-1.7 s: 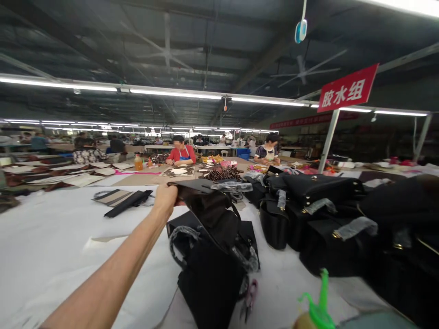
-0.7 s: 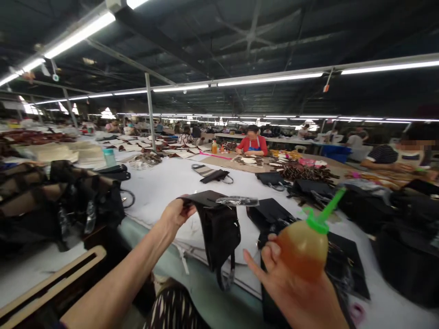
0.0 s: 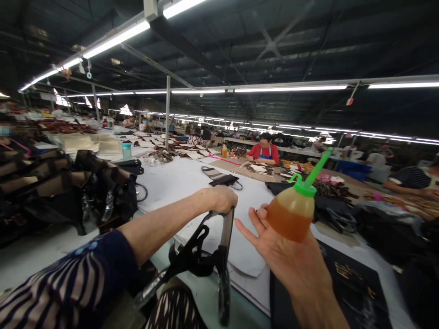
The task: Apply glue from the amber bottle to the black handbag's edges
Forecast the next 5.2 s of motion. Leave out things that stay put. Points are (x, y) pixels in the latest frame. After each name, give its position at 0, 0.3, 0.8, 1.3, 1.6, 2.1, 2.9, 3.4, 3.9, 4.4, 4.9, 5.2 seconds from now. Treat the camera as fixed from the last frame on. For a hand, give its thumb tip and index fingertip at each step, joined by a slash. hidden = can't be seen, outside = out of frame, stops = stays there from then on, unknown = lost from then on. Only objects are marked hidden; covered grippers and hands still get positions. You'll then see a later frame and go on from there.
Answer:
black handbag with wrapped handles: (204, 251) (212, 248) (217, 230) (202, 246) (207, 243) (220, 247) (215, 274) (189, 294) (181, 301) (177, 306) (183, 299) (185, 299)
amber glue bottle with green nozzle: (292, 212) (271, 211) (260, 200) (252, 200) (251, 204) (258, 218) (296, 236) (281, 242) (266, 247) (265, 262) (265, 253) (263, 255)
left hand: (226, 212)/(229, 215) (239, 222)/(243, 220) (226, 246)/(220, 249) (173, 246)/(168, 255) (198, 226)/(181, 225) (206, 227)/(197, 227) (213, 229)/(215, 233) (202, 250)/(204, 254) (197, 256)/(201, 260) (196, 258)/(199, 261) stops
right hand: (287, 211)/(278, 208) (277, 208)/(264, 210) (272, 196)/(256, 197) (264, 194)/(248, 194) (261, 197)/(247, 197) (266, 206)/(252, 206) (298, 233)/(290, 226) (284, 242)/(285, 221) (271, 252)/(270, 229) (274, 264)/(267, 246) (266, 260)/(268, 233) (263, 257)/(265, 238)

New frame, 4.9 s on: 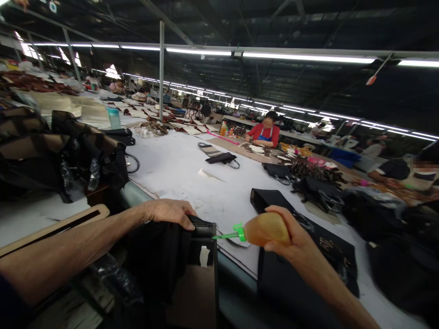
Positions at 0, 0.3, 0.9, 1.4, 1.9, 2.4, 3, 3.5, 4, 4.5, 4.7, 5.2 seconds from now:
black handbag with wrapped handles: (175, 270) (177, 270) (176, 272) (172, 276) (171, 278) (173, 278) (173, 276) (173, 275) (173, 275) (173, 275) (174, 274) (175, 269)
amber glue bottle with green nozzle: (264, 230) (261, 233) (262, 234) (265, 231) (263, 235) (265, 237) (265, 239) (266, 244) (267, 248) (266, 244) (269, 243) (267, 250)
right hand: (265, 237)/(268, 212) (262, 235)/(264, 216) (263, 225)/(265, 217) (266, 227)/(272, 211) (264, 237)/(270, 218) (266, 239)/(273, 219) (266, 240)/(273, 223) (266, 245)/(273, 227) (267, 248)/(274, 231) (268, 242)/(273, 226) (269, 239)/(274, 223) (268, 249)/(273, 229)

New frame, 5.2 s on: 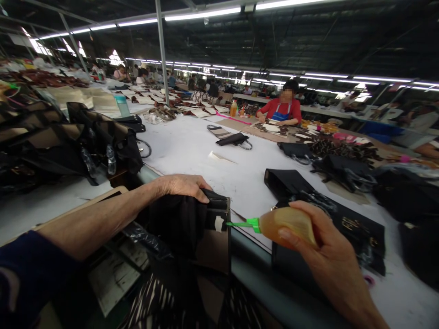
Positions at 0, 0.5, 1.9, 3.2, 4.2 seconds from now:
black handbag with wrapped handles: (191, 242) (190, 242) (199, 206) (200, 195) (201, 196)
amber glue bottle with green nozzle: (285, 228) (286, 240) (277, 236) (255, 195) (255, 203)
left hand: (206, 204)/(210, 206) (206, 202)/(211, 205) (216, 174)/(215, 178) (220, 174)/(218, 175) (221, 178)/(222, 178)
right hand: (286, 227)/(291, 208) (285, 238)/(290, 219) (278, 234)/(283, 220) (255, 191)/(262, 186) (254, 198)/(258, 194)

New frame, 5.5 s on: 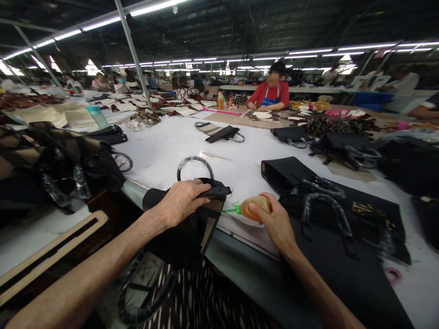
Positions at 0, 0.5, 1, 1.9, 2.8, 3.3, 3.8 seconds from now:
black handbag with wrapped handles: (184, 227) (182, 230) (182, 236) (183, 233) (183, 232) (183, 232) (184, 226)
amber glue bottle with green nozzle: (254, 208) (252, 212) (252, 216) (249, 234) (249, 255) (254, 256) (252, 258)
left hand: (208, 199)/(213, 195) (207, 204)/(212, 198) (204, 212)/(210, 207) (204, 212)/(209, 205) (205, 209)/(211, 201) (205, 208)/(211, 201) (205, 200)/(210, 197)
right hand: (254, 204)/(258, 197) (252, 207)/(256, 202) (252, 211)/(254, 205) (246, 227)/(250, 219) (247, 247)/(249, 236) (253, 246)/(253, 240) (251, 249)/(256, 237)

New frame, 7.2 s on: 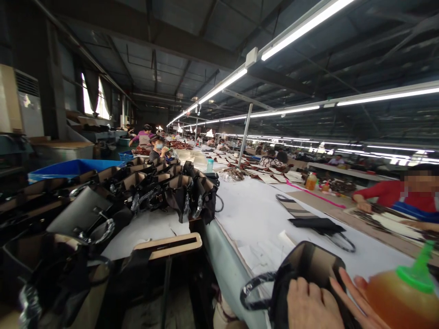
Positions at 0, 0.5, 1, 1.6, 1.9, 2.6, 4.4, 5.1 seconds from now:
black handbag with wrapped handles: (309, 283) (316, 298) outside outside outside outside outside outside
left hand: outside/(340, 305) outside (299, 324)/(334, 323) (298, 272)/(279, 247) (311, 297)/(287, 272) (280, 274)/(289, 275) (263, 308)/(261, 307) (261, 319)/(259, 320)

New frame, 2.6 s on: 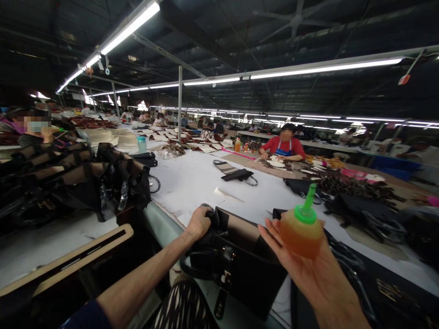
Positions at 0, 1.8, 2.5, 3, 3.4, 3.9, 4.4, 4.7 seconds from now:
black handbag with wrapped handles: (244, 260) (144, 325) outside outside outside outside outside outside
amber glue bottle with green nozzle: (301, 232) (285, 273) (260, 273) (260, 280) (258, 275) (256, 277) (255, 295) (257, 312)
left hand: (208, 224)/(215, 221) (186, 262)/(188, 261) (185, 273)/(187, 271) (186, 271)/(187, 269) (184, 272)/(187, 270) (187, 268)/(186, 266) (186, 266)/(186, 265) (187, 263)/(187, 262)
right hand: (311, 218)/(293, 215) (284, 279)/(290, 249) (261, 278)/(267, 250) (257, 281)/(266, 255) (255, 276)/(266, 252) (253, 273)/(262, 253) (251, 292)/(259, 268) (250, 307)/(259, 279)

